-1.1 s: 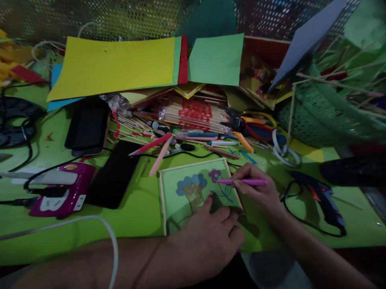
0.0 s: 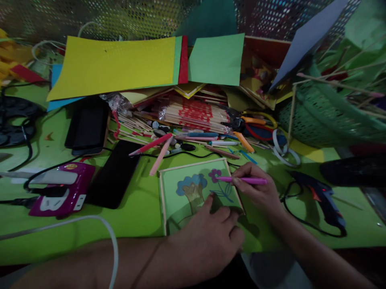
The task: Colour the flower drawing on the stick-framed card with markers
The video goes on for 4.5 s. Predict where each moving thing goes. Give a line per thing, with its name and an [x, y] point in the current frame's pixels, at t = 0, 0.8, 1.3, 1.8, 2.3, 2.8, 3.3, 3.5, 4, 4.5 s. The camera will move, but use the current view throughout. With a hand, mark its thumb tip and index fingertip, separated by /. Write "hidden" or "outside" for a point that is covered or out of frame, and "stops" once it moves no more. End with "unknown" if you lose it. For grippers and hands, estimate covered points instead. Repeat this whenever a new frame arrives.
pink marker: [243, 180] [241, 181] [243, 182] [251, 174] [250, 170] [250, 168] [250, 170] [251, 170] [244, 176] [243, 178]
left hand: [236, 242]/[232, 234] [238, 241]/[233, 234] [237, 241]/[233, 234] [238, 241]/[234, 232] [230, 208]/[222, 207] [186, 154]/[190, 146] [193, 161]/[188, 161] [193, 161]/[191, 162] [189, 162]/[197, 160] [189, 161]/[196, 160]
right hand: [232, 178]/[236, 180] [232, 178]/[236, 181] [232, 180]/[236, 182] [244, 171]/[246, 173] [245, 169]/[242, 165] [247, 166]/[242, 165] [246, 168]/[244, 166] [245, 169]/[244, 166] [234, 176]/[236, 173] [233, 178]/[236, 177]

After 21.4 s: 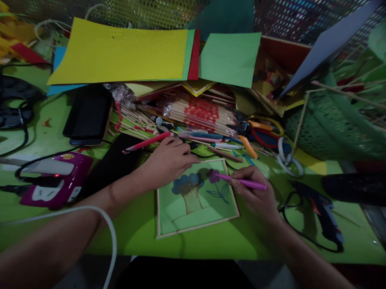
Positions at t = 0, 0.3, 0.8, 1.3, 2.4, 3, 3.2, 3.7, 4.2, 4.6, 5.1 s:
pink marker: [241, 182] [242, 183] [242, 184] [241, 183] [241, 183] [242, 183] [242, 183] [254, 178] [260, 178] [254, 182] [244, 189]
left hand: [189, 161]/[198, 161] [190, 162]/[198, 161] [189, 161]/[197, 162] [189, 161]/[197, 162] [190, 162]/[197, 162] [190, 161]/[198, 162] [190, 161]/[197, 162] [191, 163]/[195, 159] [186, 162]/[179, 162] [184, 160]/[178, 159] [184, 158]/[180, 159]
right hand: [231, 179]/[235, 180] [232, 180]/[236, 182] [232, 181]/[235, 183] [230, 180]/[233, 181] [230, 181]/[234, 181] [231, 180]/[235, 180] [232, 181]/[236, 182] [245, 176]/[248, 173] [254, 175]/[255, 173] [249, 182]/[248, 177] [235, 189]/[238, 185]

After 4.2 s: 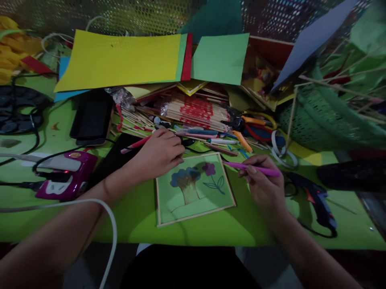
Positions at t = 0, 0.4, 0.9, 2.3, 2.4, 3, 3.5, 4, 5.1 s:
pink marker: [252, 169] [247, 173] [238, 180] [232, 184] [233, 184] [232, 184] [236, 184] [239, 185] [233, 184]
right hand: [246, 165]/[248, 165] [241, 172]/[241, 169] [229, 180]/[232, 177] [224, 184]/[229, 183] [224, 184]/[230, 183] [224, 183]/[229, 183] [227, 183]/[232, 183] [230, 184]/[235, 184] [226, 183]/[231, 183]

